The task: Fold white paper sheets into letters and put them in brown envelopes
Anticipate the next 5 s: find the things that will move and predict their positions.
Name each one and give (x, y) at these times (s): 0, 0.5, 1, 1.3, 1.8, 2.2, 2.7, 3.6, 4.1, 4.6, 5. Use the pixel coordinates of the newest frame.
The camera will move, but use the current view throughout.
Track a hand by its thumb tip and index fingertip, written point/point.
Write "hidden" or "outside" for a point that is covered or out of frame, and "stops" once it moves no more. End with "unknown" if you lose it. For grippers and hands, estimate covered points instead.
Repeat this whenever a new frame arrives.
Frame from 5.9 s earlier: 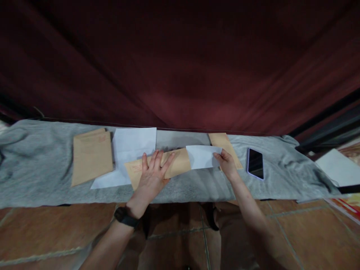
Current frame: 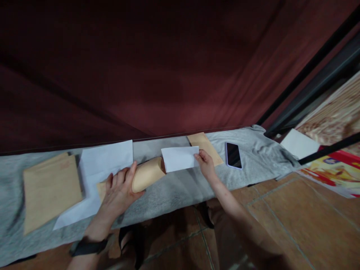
folded white paper sheet: (181, 158) (178, 164) (175, 167) (174, 165) (174, 165) (174, 165) hidden hidden hidden hidden hidden
brown paper envelope: (134, 179) (134, 178) (145, 177) (150, 177) (153, 177) (154, 176) (167, 156) (168, 161) (165, 161) (165, 163) (164, 164)
left hand: (140, 187)/(134, 163) (141, 187)/(134, 163) (152, 188)/(145, 163) (154, 188)/(148, 163) (157, 186)/(150, 162) (158, 185)/(151, 162) (156, 171)/(149, 167) (168, 179)/(162, 172) (168, 184)/(155, 168) (165, 186)/(159, 170) (162, 185)/(160, 174)
right hand: (195, 155)/(195, 158) (191, 158)/(191, 163) (180, 166)/(180, 171) (173, 172)/(174, 177) (173, 173)/(171, 174) (173, 172)/(176, 160) (181, 168)/(181, 167) (179, 172)/(181, 172) (176, 177)/(178, 178) unknown

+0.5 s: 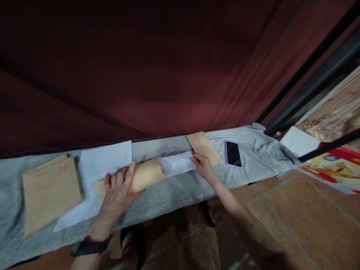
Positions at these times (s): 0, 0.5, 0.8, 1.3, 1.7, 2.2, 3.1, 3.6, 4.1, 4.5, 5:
brown paper envelope: (133, 179) (144, 178) (149, 178) (151, 178) (153, 176) (166, 156) (166, 161) (164, 162) stops
left hand: (141, 187)/(133, 163) (151, 188)/(144, 163) (154, 188)/(147, 163) (156, 186)/(149, 163) (157, 185)/(150, 162) (155, 172)/(149, 168) (167, 180)/(161, 172) (167, 184)/(154, 169) (165, 186)/(158, 171) (162, 186)/(159, 175) (169, 169)/(168, 159)
right hand: (190, 158)/(191, 162) (179, 165)/(179, 171) (172, 172)/(174, 177) (172, 173)/(171, 174) (173, 172)/(175, 160) (180, 168)/(181, 167) (178, 172)/(180, 172) (176, 176)/(178, 177) unknown

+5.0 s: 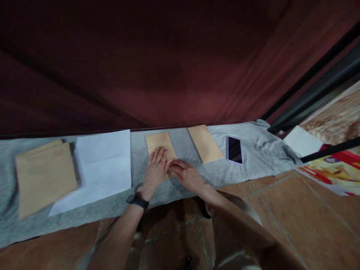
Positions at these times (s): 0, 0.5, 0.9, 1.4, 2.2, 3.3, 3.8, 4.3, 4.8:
left hand: (168, 162)/(167, 151) (168, 143)/(168, 135) (171, 159)/(173, 149) (168, 179)/(171, 171) (160, 175)/(158, 164) (156, 175)/(150, 166) (172, 172)/(173, 160) (170, 145)/(170, 137) (169, 171)/(173, 160)
right hand: (175, 173)/(169, 169) (175, 173)/(170, 170) (177, 174)/(170, 170) (178, 176)/(173, 172) (168, 192)/(167, 176) (167, 185)/(166, 173) (166, 193)/(169, 175) (167, 193)/(169, 173) (170, 191)/(171, 175)

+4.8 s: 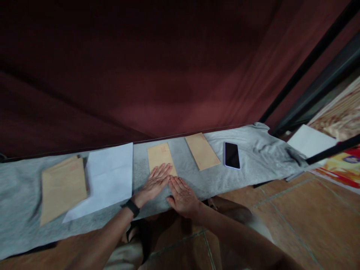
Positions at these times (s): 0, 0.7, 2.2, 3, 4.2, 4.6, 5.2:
left hand: (168, 178)/(172, 168) (158, 180)/(150, 172) (160, 165)/(161, 160) (175, 179)/(179, 167) (176, 165)/(175, 156) (176, 184)/(178, 171) (175, 194)/(175, 178)
right hand: (168, 199)/(169, 182) (168, 192)/(168, 180) (173, 197)/(170, 182) (181, 180)/(175, 181) (174, 204)/(174, 185) (184, 183)/(177, 182) (177, 178)/(178, 174)

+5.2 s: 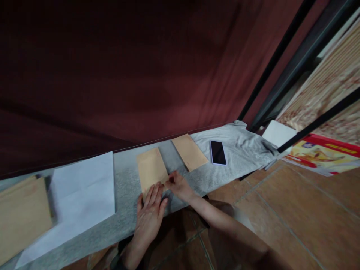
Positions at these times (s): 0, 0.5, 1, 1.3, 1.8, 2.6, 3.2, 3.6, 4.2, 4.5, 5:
brown paper envelope: (153, 172) (155, 168) (152, 161) (157, 156) (167, 149) (157, 168) stops
left hand: (165, 201)/(164, 185) (148, 184)/(141, 177) (149, 184)/(146, 173) (148, 188)/(149, 169) (156, 190)/(164, 174) (156, 187)/(151, 181) (159, 173)/(159, 163) (166, 160)/(166, 152) (170, 188)/(172, 175) (172, 202)/(174, 187) (168, 195)/(168, 182)
right hand: (166, 184)/(167, 180) (168, 177)/(166, 174) (166, 179)/(172, 178) (169, 177)/(174, 178) (173, 173)/(175, 172) unknown

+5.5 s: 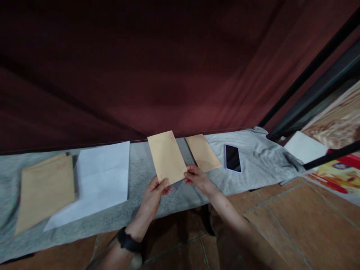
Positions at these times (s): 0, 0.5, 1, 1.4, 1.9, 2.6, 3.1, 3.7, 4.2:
brown paper envelope: (167, 158) (174, 158) (176, 154) (196, 148) (204, 151) stops
left hand: (169, 179)/(168, 175) (174, 182)/(171, 179) (180, 180)/(176, 179) (198, 170)/(191, 166) (204, 167)/(197, 164) (203, 168)/(197, 160) (201, 165)/(199, 161) (193, 156)/(194, 154) (157, 172)/(148, 162)
right hand: (182, 174)/(185, 174) (182, 176)/(182, 174) (193, 166)/(194, 168) (211, 160)/(207, 160) (217, 162)/(214, 161) (214, 162)/(213, 161) (213, 163)/(213, 161) (213, 163)/(212, 162) (190, 168)/(186, 161)

